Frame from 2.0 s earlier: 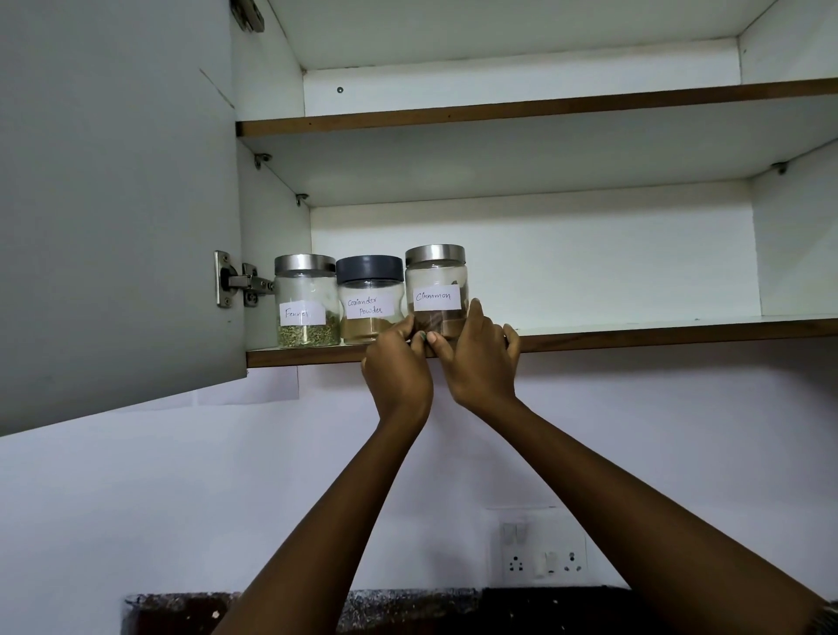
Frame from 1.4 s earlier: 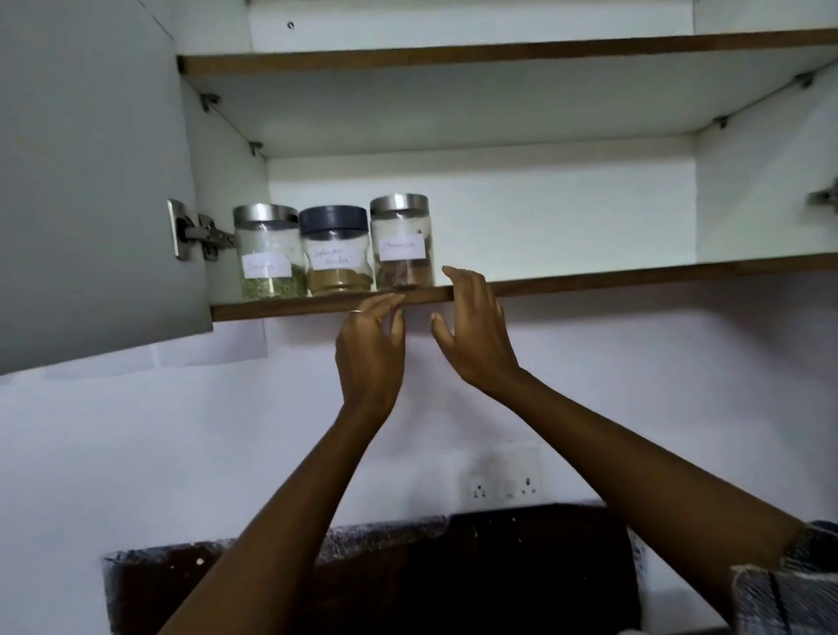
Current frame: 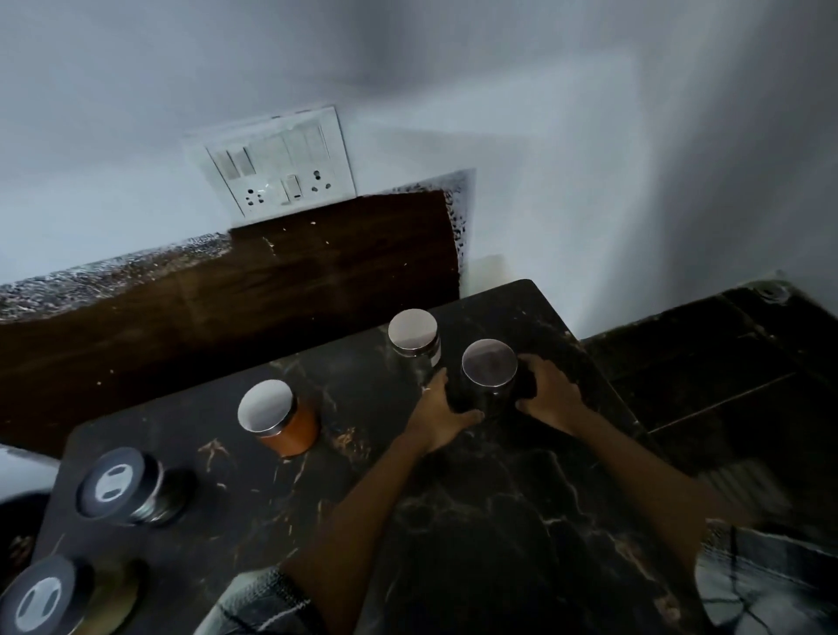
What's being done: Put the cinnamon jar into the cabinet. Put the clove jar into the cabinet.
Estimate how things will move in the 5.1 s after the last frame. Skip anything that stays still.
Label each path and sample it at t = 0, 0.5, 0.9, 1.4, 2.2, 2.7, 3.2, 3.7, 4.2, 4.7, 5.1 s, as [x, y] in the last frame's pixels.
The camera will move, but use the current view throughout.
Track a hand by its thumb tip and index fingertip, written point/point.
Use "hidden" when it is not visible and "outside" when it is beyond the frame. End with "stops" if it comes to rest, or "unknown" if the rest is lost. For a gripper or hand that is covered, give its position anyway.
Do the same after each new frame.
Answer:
steel-lidded glass jar of cloves: [490, 377] [485, 366] [431, 281] outside hidden hidden hidden hidden hidden hidden hidden
left hand: [482, 416]/[446, 366] [500, 392]/[473, 356] [444, 309]/[428, 287] outside unknown
right hand: [517, 404]/[521, 358] [491, 399]/[499, 359] [441, 332]/[453, 281] outside outside outside outside outside unknown

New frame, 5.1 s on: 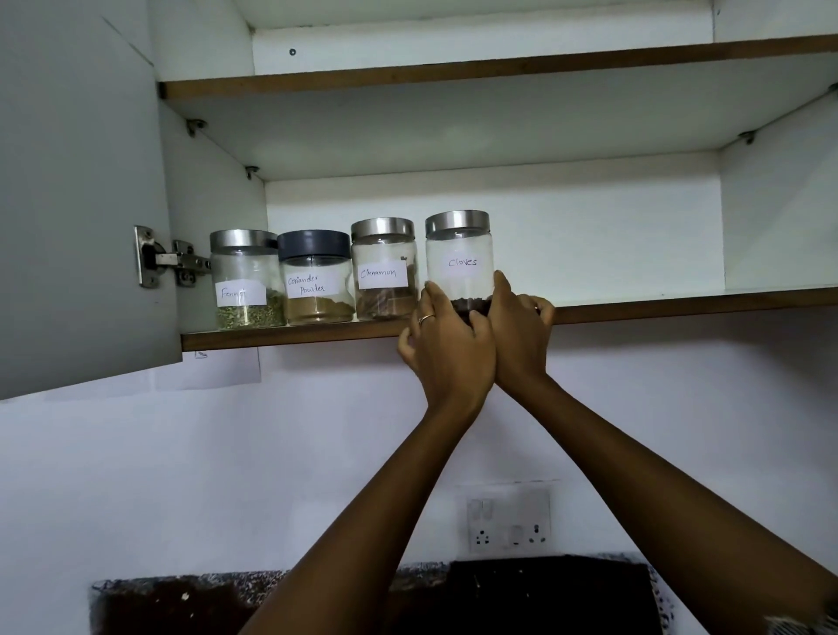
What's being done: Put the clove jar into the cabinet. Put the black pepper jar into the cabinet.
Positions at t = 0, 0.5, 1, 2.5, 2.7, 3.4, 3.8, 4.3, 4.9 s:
steel-lidded glass jar of black pepper: outside outside outside outside outside [522, 601] [519, 611] [525, 615] [539, 546]
left hand: [466, 307]/[425, 276] [466, 314]/[428, 280] [511, 442]/[498, 409] outside outside [502, 585]/[501, 576] [481, 576]/[502, 582] outside/[512, 581] [539, 564]/[506, 497]
right hand: [483, 304]/[494, 287] [479, 308]/[502, 282] [539, 440]/[535, 413] outside outside outside/[545, 573] outside/[544, 559] outside/[550, 557] [517, 590]/[572, 493]

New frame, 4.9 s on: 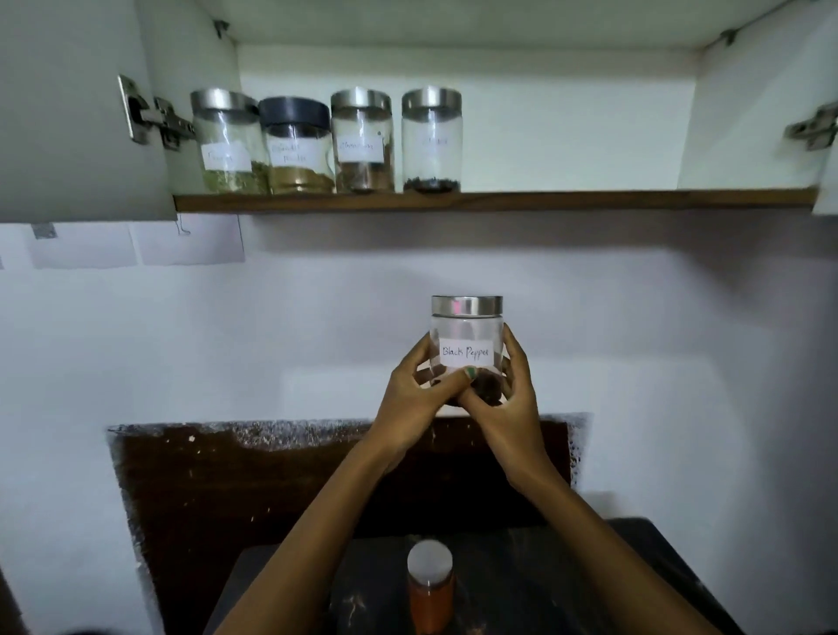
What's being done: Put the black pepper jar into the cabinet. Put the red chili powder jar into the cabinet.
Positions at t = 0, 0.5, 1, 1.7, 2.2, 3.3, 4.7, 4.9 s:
steel-lidded glass jar of black pepper: [467, 350] [521, 157] [508, 130] [505, 140] stops
steel-lidded jar of red chili powder: [429, 585] [429, 585] [429, 585] [429, 585] [429, 585] [429, 585] [428, 458] [431, 421]
left hand: [468, 368]/[451, 331] [528, 194]/[496, 157] [516, 183]/[471, 147] [510, 193]/[485, 160] [504, 243]/[500, 201] [416, 590]/[395, 549] [443, 463]/[417, 441] [438, 417]/[427, 405]
right hand: [451, 384]/[499, 325] [493, 194]/[559, 134] [491, 160]/[537, 119] [499, 165]/[539, 150] [517, 215]/[544, 184] [447, 602]/[476, 557] [437, 471]/[453, 443] [453, 429]/[455, 416]

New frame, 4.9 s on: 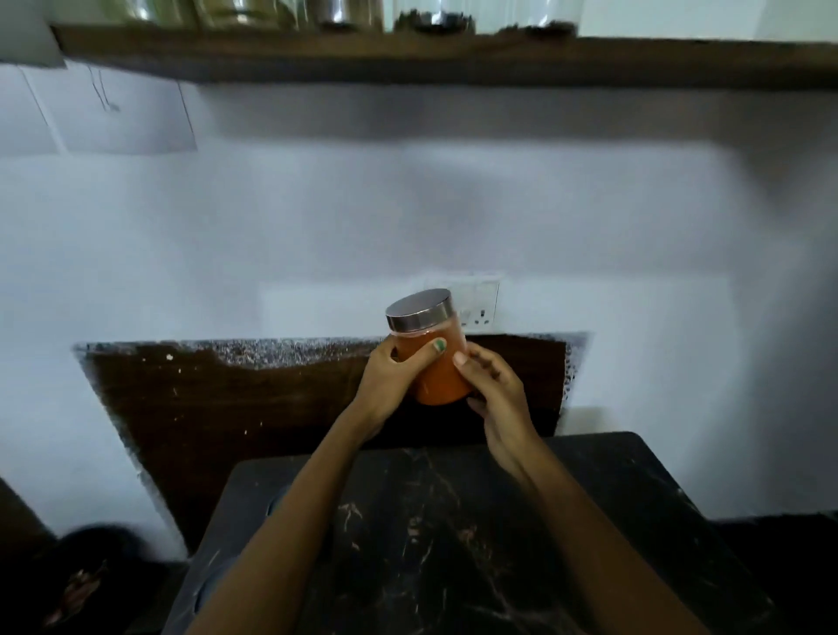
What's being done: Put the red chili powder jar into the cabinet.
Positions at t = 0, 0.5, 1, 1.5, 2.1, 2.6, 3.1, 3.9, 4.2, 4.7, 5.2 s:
steel-lidded jar of red chili powder: [429, 347] [451, 301] [464, 278] [512, 262] [585, 225] outside outside outside outside outside outside
left hand: [438, 344]/[424, 328] [451, 299]/[454, 293] [456, 272]/[469, 270] [470, 264]/[483, 259] [527, 229]/[529, 215] [687, 79]/outside [656, 65]/outside [648, 97]/outside [645, 95]/outside [591, 240]/[594, 171] [347, 439]/[336, 380]
right hand: [456, 357]/[457, 341] [441, 331]/[463, 303] [479, 304]/[470, 284] [475, 300]/[560, 262] [530, 269]/[635, 230] outside outside outside [628, 8]/outside [611, 175]/[613, 152] [390, 400]/[382, 379]

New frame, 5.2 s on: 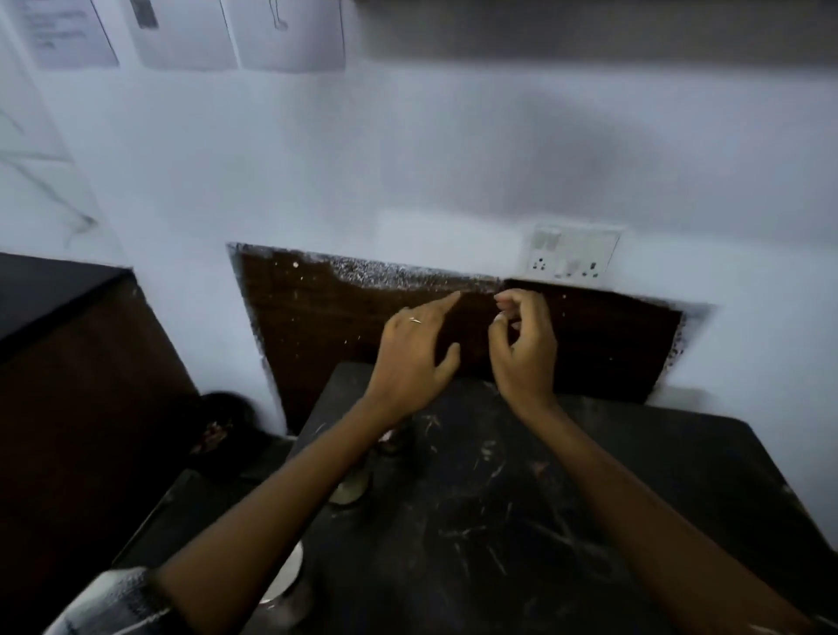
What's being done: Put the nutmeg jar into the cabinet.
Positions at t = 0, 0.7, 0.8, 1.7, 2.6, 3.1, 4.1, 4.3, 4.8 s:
steel-lidded glass jar of cinnamon bark pieces: [284, 585] [284, 585] [283, 579] [420, 408] [732, 190] [776, 123] outside outside outside
left hand: [457, 344]/[455, 291] [230, 568]/[265, 516] [225, 608]/[267, 551] [423, 450]/[413, 400] [780, 194]/[732, 175] [820, 122]/[757, 113] outside outside outside
right hand: [503, 316]/[498, 296] [309, 599]/[325, 533] [290, 630]/[312, 549] [408, 460]/[440, 405] [749, 216]/[703, 194] [810, 157]/[732, 147] outside outside outside

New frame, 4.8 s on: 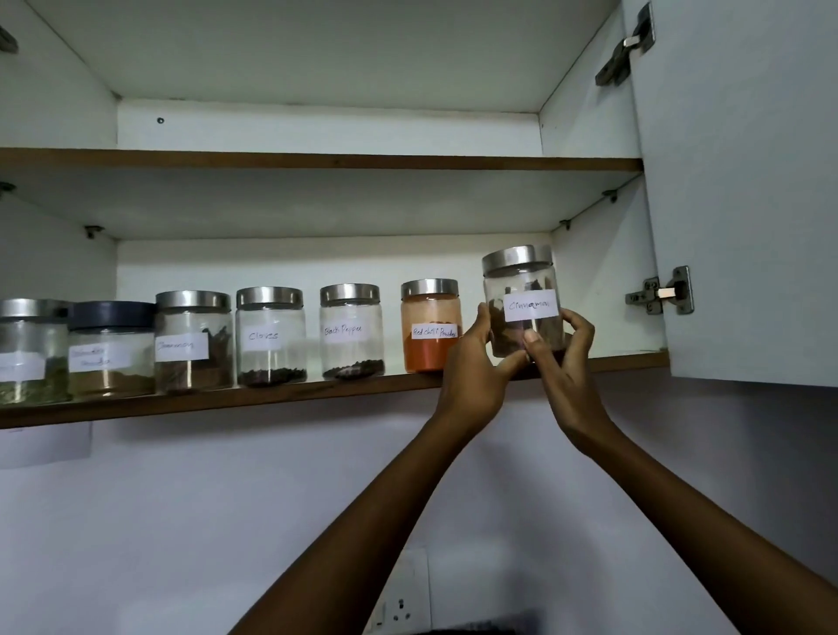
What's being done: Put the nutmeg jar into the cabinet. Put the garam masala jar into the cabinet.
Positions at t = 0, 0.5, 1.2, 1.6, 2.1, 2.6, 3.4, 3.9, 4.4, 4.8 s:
steel-lidded glass jar of cinnamon bark pieces: [524, 301] [516, 318] stops
dark-lidded jar of brown garam masala: outside outside outside outside outside outside outside outside outside [387, 632]
left hand: [529, 348]/[512, 305] [515, 353]/[492, 318] [519, 375]/[489, 329] [518, 497]/[506, 439] outside outside outside outside outside [368, 626]/[387, 612]
right hand: [526, 329]/[552, 306] [520, 340]/[537, 329] [516, 356]/[548, 329] [502, 449]/[519, 399] outside outside outside outside outside outside

